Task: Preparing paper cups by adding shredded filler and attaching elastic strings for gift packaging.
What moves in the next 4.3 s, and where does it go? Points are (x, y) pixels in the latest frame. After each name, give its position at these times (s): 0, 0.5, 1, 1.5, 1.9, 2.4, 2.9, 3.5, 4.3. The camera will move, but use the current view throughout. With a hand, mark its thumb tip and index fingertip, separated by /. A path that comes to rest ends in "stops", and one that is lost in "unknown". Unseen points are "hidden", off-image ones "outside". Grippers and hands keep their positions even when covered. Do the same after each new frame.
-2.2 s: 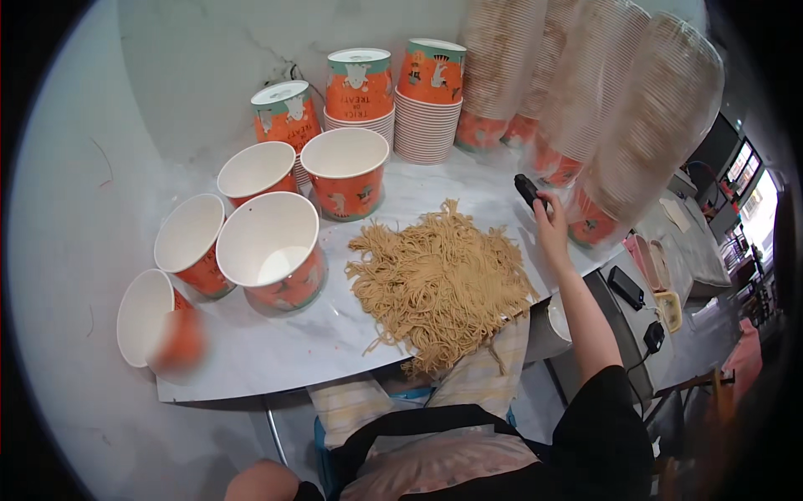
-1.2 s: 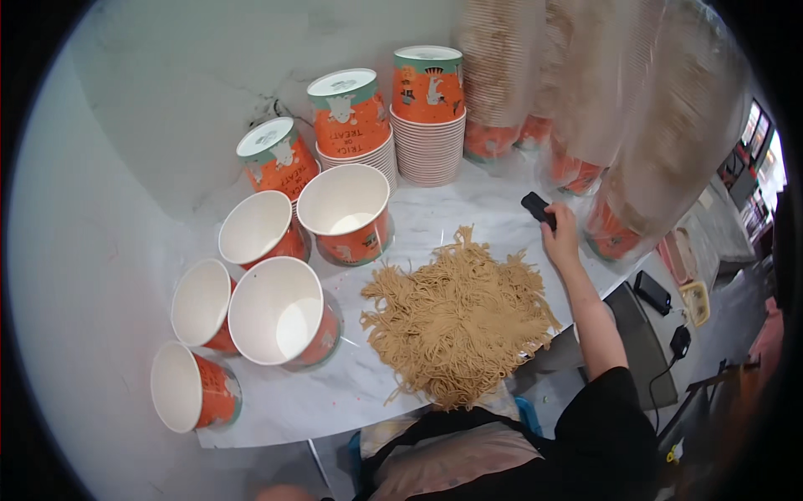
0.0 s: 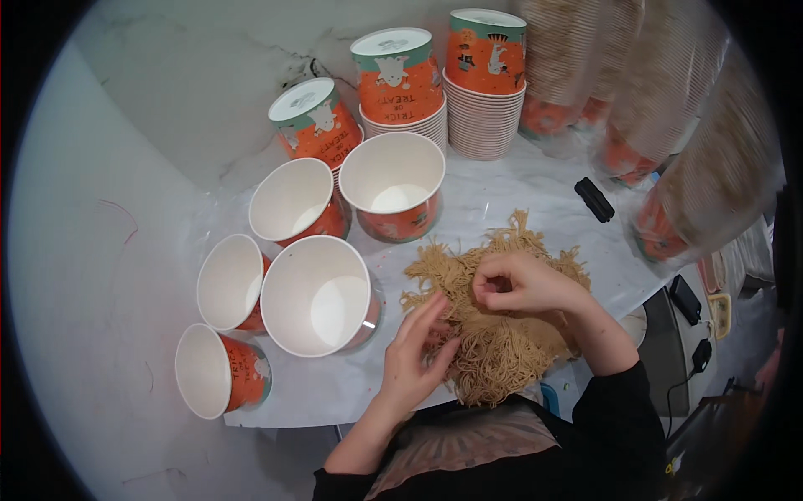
piece of tan string: hidden hidden hidden hidden hidden hidden (603, 284) (443, 335) (429, 381)
left hand: (462, 350)/(457, 308) (439, 330)/(432, 302) (499, 335)/(494, 306) (534, 379)/(525, 355) (494, 382)/(479, 367) (448, 379)/(440, 372) (492, 382)/(498, 352) (442, 358)/(443, 337) (420, 362)/(421, 352)
right hand: (486, 302)/(488, 299) (465, 312)/(466, 304) (450, 339)/(438, 325) (431, 333)/(423, 315) (448, 349)/(437, 333) (555, 327)/(555, 318) (628, 265)/(625, 265) (451, 324)/(450, 319) (509, 469)/(485, 469)

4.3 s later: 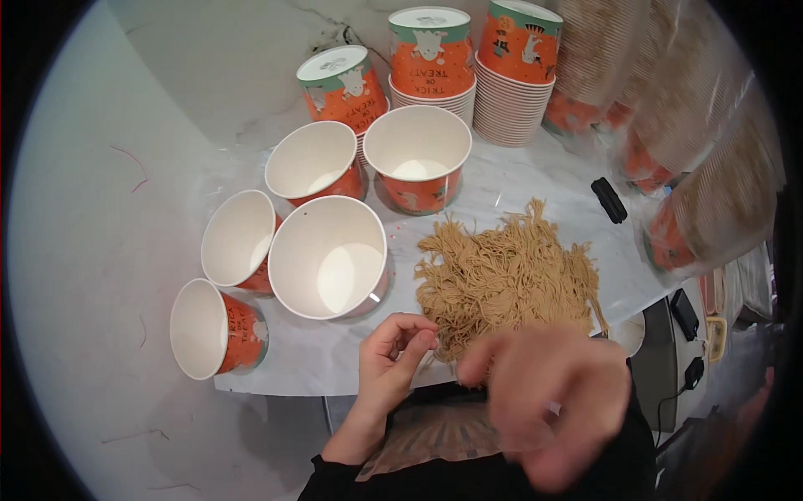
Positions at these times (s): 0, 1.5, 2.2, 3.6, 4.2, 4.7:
orange Halloween paper cup: (330, 258) (330, 258) (326, 268) (350, 278) (373, 288) (341, 276)
piece of tan string: (445, 352) hidden (481, 241) (359, 282) (378, 274) (348, 303)
left hand: (430, 336)/(432, 326) (367, 353)/(357, 342) (355, 316)/(358, 287) (356, 322)/(351, 289) (336, 323)/(342, 296) (351, 328)/(342, 292)
right hand: (535, 447)/(516, 444) (391, 123)/(385, 107) (460, 262)/(458, 251) (376, 284)/(379, 271) (401, 276)/(400, 264) (370, 301)/(356, 296)

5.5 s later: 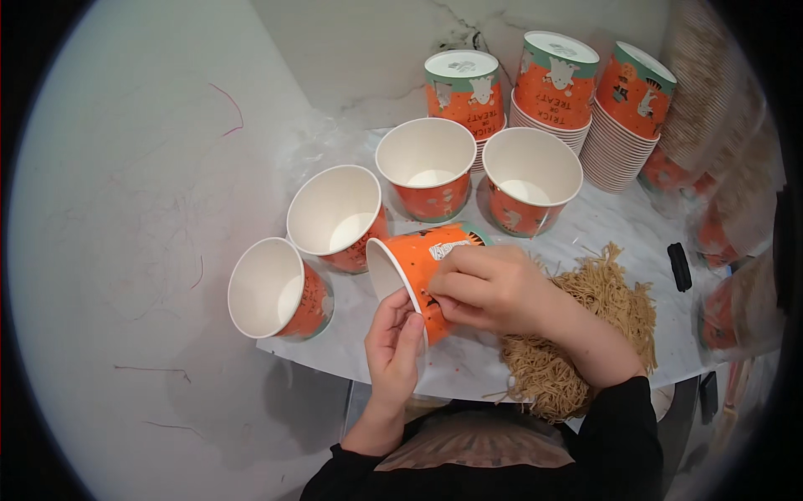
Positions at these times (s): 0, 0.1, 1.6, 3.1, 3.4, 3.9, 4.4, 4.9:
orange Halloween paper cup: (419, 274) (419, 276) (482, 345) (481, 359) (492, 359) stops
piece of tan string: (427, 296) (429, 298) (464, 289) (461, 281) (467, 280) (466, 268) (471, 274) (474, 280)
left hand: (414, 316)/(416, 284) (415, 317)/(421, 288) (450, 281)/(454, 274) (454, 285)/(469, 279) (459, 284)/(472, 280) (472, 271)/(460, 239) (459, 278)/(453, 247) (475, 271)/(464, 235)
right hand: (448, 298)/(442, 291) (449, 304)/(445, 295) (468, 308)/(465, 298) (485, 278)/(463, 268) (485, 277)/(477, 271) (482, 275)/(478, 267) (484, 267)/(485, 250) (482, 269)/(482, 251)

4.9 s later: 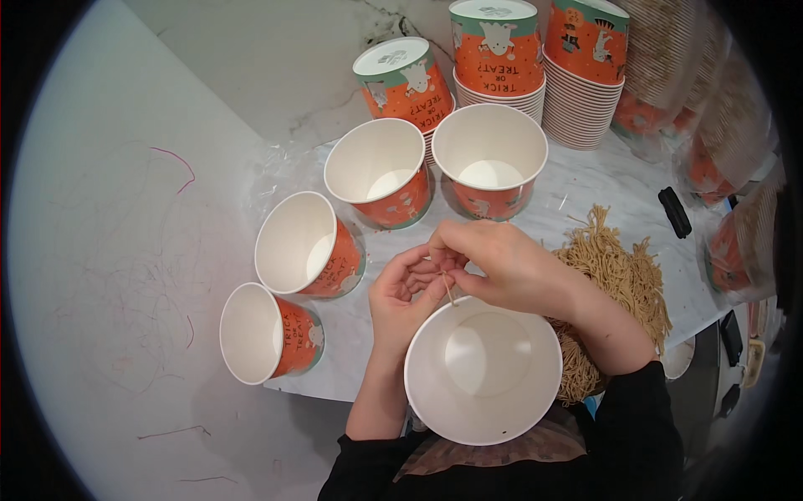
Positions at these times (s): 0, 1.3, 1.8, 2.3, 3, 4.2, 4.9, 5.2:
orange Halloween paper cup: (483, 368) (485, 372) (481, 367) (481, 373) (481, 365) (488, 351) (485, 355) (481, 357)
piece of tan string: (448, 287) (438, 302) (439, 297) (445, 301) hidden (439, 286) (440, 290) (439, 293)
left hand: (449, 275)/(431, 240) (439, 300)/(435, 296) (428, 283)/(431, 292) (431, 284)/(443, 289) (414, 281)/(421, 292) (436, 286)/(434, 280) (421, 283)/(430, 272) (433, 292)/(432, 279)
right hand: (453, 275)/(448, 257) (455, 288)/(453, 277) (452, 290)/(453, 280) (454, 293)/(460, 281) (433, 301)/(424, 290) (451, 286)/(446, 276) (458, 291)/(463, 283) (456, 294)/(453, 283)

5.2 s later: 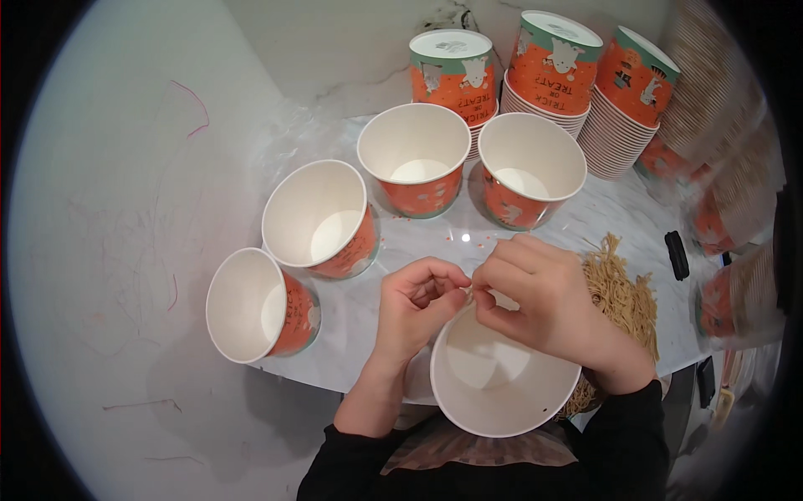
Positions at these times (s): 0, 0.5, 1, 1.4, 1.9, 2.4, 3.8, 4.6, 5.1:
piece of tan string: (470, 292) (471, 286) (474, 287) (475, 279) (469, 274) (467, 280) (472, 270) (467, 269) (474, 261)
left hand: (459, 290)/(462, 276) (461, 285)/(465, 272) (467, 285)/(468, 272) (467, 276)/(467, 271) (456, 264)/(460, 259) (454, 261)/(457, 253) (471, 283)/(436, 235) (466, 271)/(447, 237) (468, 278)/(466, 259)
right hand: (489, 295)/(492, 284) (489, 290)/(488, 278) (487, 286)/(491, 277) (485, 281)/(491, 273) (482, 289)/(488, 278) (485, 302)/(487, 291) (479, 266)/(478, 255) (479, 267)/(475, 260) (489, 238)/(486, 237)

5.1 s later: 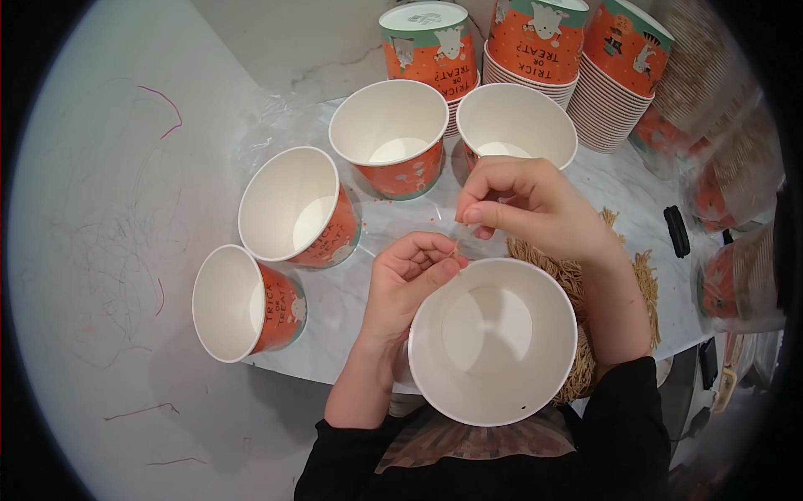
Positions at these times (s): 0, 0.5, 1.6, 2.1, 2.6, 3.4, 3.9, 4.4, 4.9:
orange Halloween paper cup: (492, 341) (493, 341) (497, 341) (497, 343) (495, 346) (480, 356) (478, 351) stops
piece of tan string: (455, 244) (450, 256) (452, 261) (438, 251) (431, 251) (443, 266) (441, 254) (443, 253) (436, 253)
left hand: (451, 263)/(448, 242) (454, 265)/(446, 246) (443, 252)/(444, 249) (425, 243)/(423, 246) (427, 249)/(423, 250) (425, 240)/(432, 230) (420, 240)/(418, 216) (419, 237)/(418, 231) (413, 237)/(410, 231)
right hand: (469, 219)/(467, 218) (465, 252)/(469, 239) (459, 243)/(463, 240) (461, 266)/(464, 259) (467, 275)/(472, 264) (439, 252)/(438, 259) (440, 241)/(440, 251) (446, 241)/(444, 249) (452, 255)/(455, 263)

